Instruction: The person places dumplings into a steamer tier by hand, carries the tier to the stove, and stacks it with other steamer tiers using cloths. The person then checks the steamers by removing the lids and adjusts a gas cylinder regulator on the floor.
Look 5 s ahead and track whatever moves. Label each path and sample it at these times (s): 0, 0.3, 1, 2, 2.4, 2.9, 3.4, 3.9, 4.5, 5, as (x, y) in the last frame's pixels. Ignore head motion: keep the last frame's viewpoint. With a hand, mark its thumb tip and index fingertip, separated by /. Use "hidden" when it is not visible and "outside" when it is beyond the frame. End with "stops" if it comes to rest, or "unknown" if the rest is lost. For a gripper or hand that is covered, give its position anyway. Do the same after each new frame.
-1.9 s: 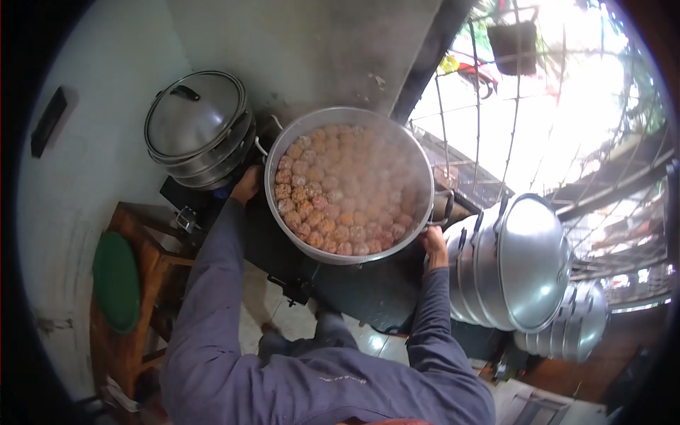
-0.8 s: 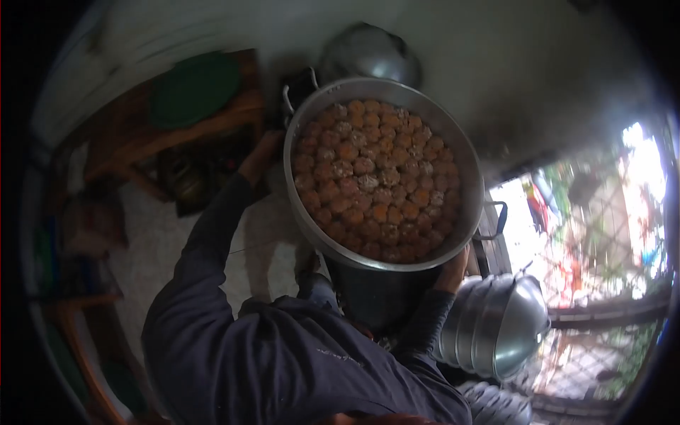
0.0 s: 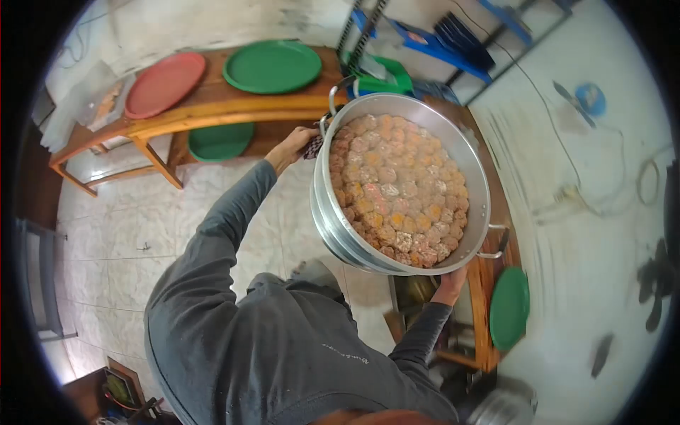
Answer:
steamer tier of round dumplings: (405, 184) (405, 185) (390, 152) (403, 140) (411, 146) (391, 174) (414, 184) (416, 181) (384, 205) (327, 175)
aluminium steamer tier: (345, 244) (362, 255) (381, 212) (371, 185) (379, 196) (359, 229) (460, 192) stops
aluminium steamer tier: (334, 249) (349, 260) (371, 221) (362, 192) (441, 179) stops
checkered cloth: (311, 147) hidden hidden hidden hidden hidden (309, 100) (335, 89) (296, 123) (292, 122)
checkered cloth: hidden hidden (427, 196) (443, 188) (458, 197) (435, 229) (457, 231) (469, 218) (456, 245) (455, 239)
left hand: (323, 132)/(327, 138) (309, 141)/(315, 148) (314, 130)/(319, 136) (337, 83)/(342, 89) (335, 79)/(342, 83) (318, 104)/(325, 109) (312, 87)/(322, 90) (342, 79)/(347, 83) (301, 111)/(309, 117) (295, 111)/(301, 117)
right hand: (462, 249)/(458, 244) (464, 237)/(458, 235) (435, 185)/(431, 185) (456, 184)/(448, 180) (468, 190)/(462, 187) (446, 223)/(441, 217) (466, 230)/(461, 224) (478, 215)/(472, 213) (463, 243)/(456, 240) (463, 236)/(454, 231)

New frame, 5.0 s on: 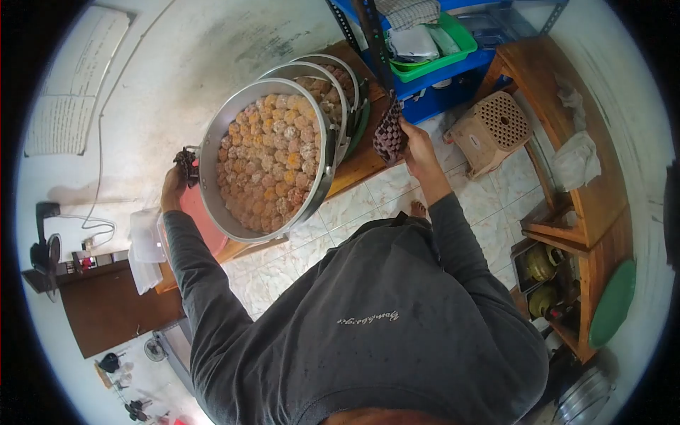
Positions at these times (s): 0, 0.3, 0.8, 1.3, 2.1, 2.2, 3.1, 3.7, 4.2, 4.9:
checkered cloth: (187, 167) (187, 165) (187, 159) (186, 160) (185, 161) (185, 161) (201, 217) (349, 274) (439, 384) (481, 410)
checkered cloth: (389, 132) (346, 126) (345, 132) (344, 128) (351, 124) (353, 124) (428, 173) (423, 370) outside outside
left hand: (181, 162)/(191, 158) (180, 158)/(190, 155) (182, 151)/(192, 156) (181, 152)/(188, 150) (177, 155)/(185, 150) (177, 156)/(184, 151) (193, 213)/(195, 203) (358, 246)/(365, 253) (448, 383)/(448, 382) (492, 408)/(490, 408)
right hand: (395, 120)/(384, 122) (346, 114)/(346, 120) (346, 122)/(346, 127) (346, 116)/(345, 121) (358, 115)/(357, 116) (363, 114)/(361, 115) (445, 172)/(434, 160) (426, 373)/(430, 369) outside outside

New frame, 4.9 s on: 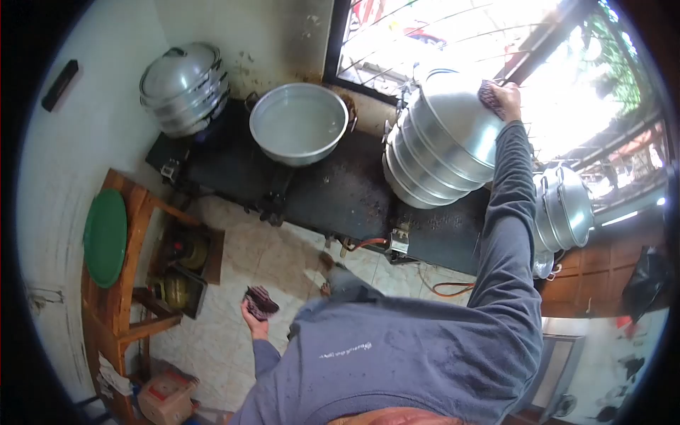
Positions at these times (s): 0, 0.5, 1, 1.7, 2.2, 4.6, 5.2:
checkered cloth: (261, 302) (235, 299) (176, 277) (233, 355) (248, 338) hidden (232, 90)
checkered cloth: (491, 98) (514, 85) outside (161, 48) (167, 48) hidden (361, 106)
domed metal steamer lid: (467, 115) (490, 96) (272, 10) (165, 68) (171, 69) stops
steamer tier of yellow dumplings: (444, 149) (444, 149) (444, 149) (444, 149) (444, 149) hidden (294, 105)
left hand: (244, 300)/(251, 292) (221, 301)/(225, 292) (164, 278)/(171, 273) (219, 349)/(223, 341) (230, 341)/(233, 331) unknown
right hand: (494, 83)/(500, 91) (506, 63)/(513, 71) outside (160, 47)/(167, 41) (168, 39)/(171, 37) unknown

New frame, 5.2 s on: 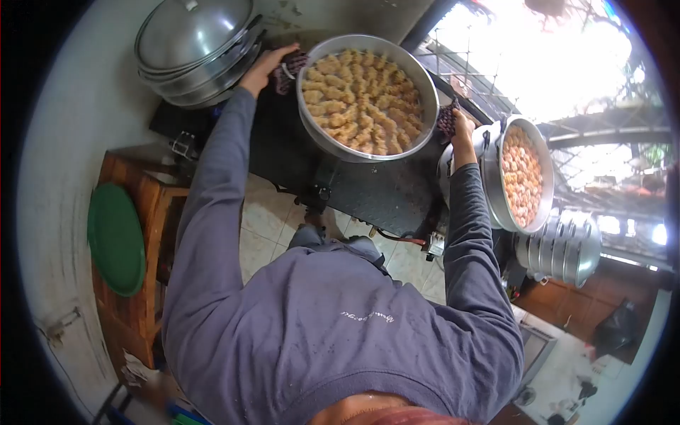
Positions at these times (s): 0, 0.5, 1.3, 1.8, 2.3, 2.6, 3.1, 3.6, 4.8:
checkered cloth: (289, 70) (294, 68) (297, 65) (297, 65) (293, 65) (271, 59) (342, 68) (493, 128) (294, 29)
checkered cloth: (446, 121) (438, 121) (437, 124) (437, 127) (441, 130) (440, 169) (488, 226) (559, 217) (477, 125)
steamer tier of yellow dumplings: (367, 98) (365, 97) (365, 100) (366, 100) (367, 101) (341, 150) stops
steamer tier of round dumplings: (523, 174) (523, 174) (523, 174) (523, 174) (523, 174) (523, 174) (523, 174) (520, 177) (386, 90)
left hand: (296, 45)/(298, 53) (307, 48)/(299, 53) (306, 54)/(297, 55) (299, 52)/(295, 56) (283, 48)/(289, 51) (267, 48)/(269, 50) (329, 53)/(334, 54) (503, 111)/(499, 117) (314, 5)/(312, 15)
right hand: (453, 108)/(450, 112) (447, 110)/(442, 114) (444, 116)/(440, 116) (445, 118)/(439, 119) (452, 128)/(447, 129) (457, 174)/(453, 166) (504, 231)/(504, 216) (567, 220)/(564, 215) (493, 117)/(487, 119)

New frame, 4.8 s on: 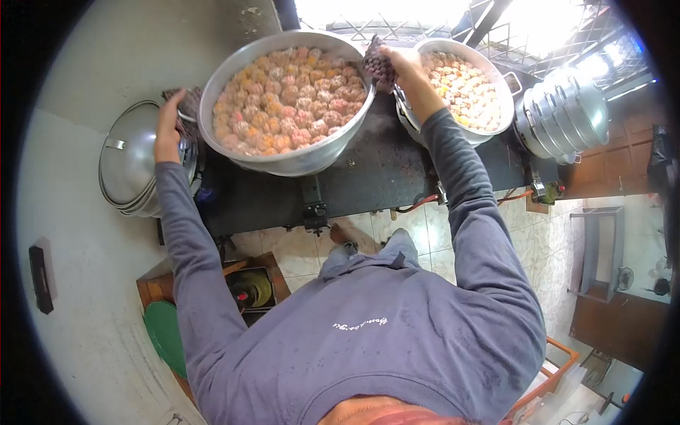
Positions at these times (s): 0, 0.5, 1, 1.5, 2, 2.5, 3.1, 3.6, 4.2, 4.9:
checkered cloth: (187, 110) (206, 122) (207, 119) (206, 117) (208, 120) (207, 119) (207, 117) (209, 116) (207, 119) (307, 225)
checkered cloth: (378, 64) (361, 75) (360, 75) (360, 76) (359, 75) (359, 75) (360, 75) (360, 78) (366, 76) (464, 181)
left hand: (185, 85)/(192, 91) (204, 107)/(206, 111) (206, 111)/(208, 110) (206, 112)/(208, 111) (205, 110)/(208, 110) (204, 110)/(209, 109) (203, 112)/(207, 111) (202, 107)/(206, 107) (192, 117)/(199, 115) (297, 225)/(302, 216)
right hand: (385, 46)/(384, 52) (361, 63)/(360, 66) (362, 64)/(360, 66) (363, 65)/(361, 66) (363, 66)/(362, 67) (363, 65)/(361, 65) (365, 66)/(361, 66) (365, 68)/(364, 69) (375, 71)/(375, 73) (475, 166)/(465, 166)

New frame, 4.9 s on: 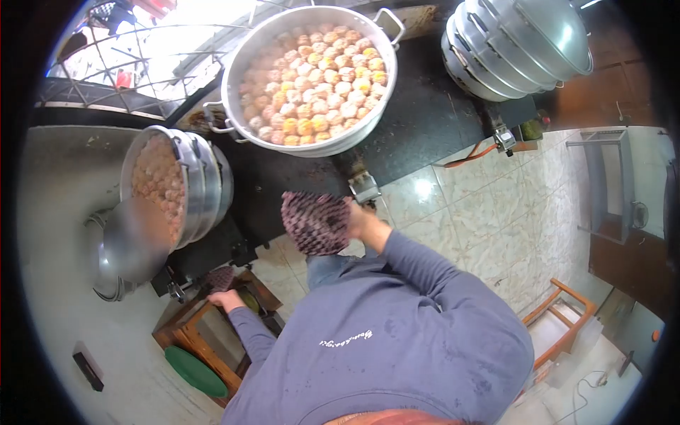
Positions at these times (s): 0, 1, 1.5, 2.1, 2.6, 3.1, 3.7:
checkered cloth: (219, 280) (445, 300) (475, 291) (395, 346) (433, 332) (405, 340) (417, 347)
checkered cloth: (316, 222) outside hidden (68, 132) (114, 210) (125, 196) (124, 201)
domed metal steamer lid: (550, 34) (543, 18) outside (113, 149) (139, 211) (149, 207) (147, 204)
left hand: (209, 286)/(214, 274) (430, 303)/(434, 297) (467, 302)/(469, 295) (394, 357)/(396, 347) (421, 343)/(424, 331) (398, 354)/(400, 343) (405, 357)/(407, 347)
right hand: (333, 192)/(315, 200) outside unknown

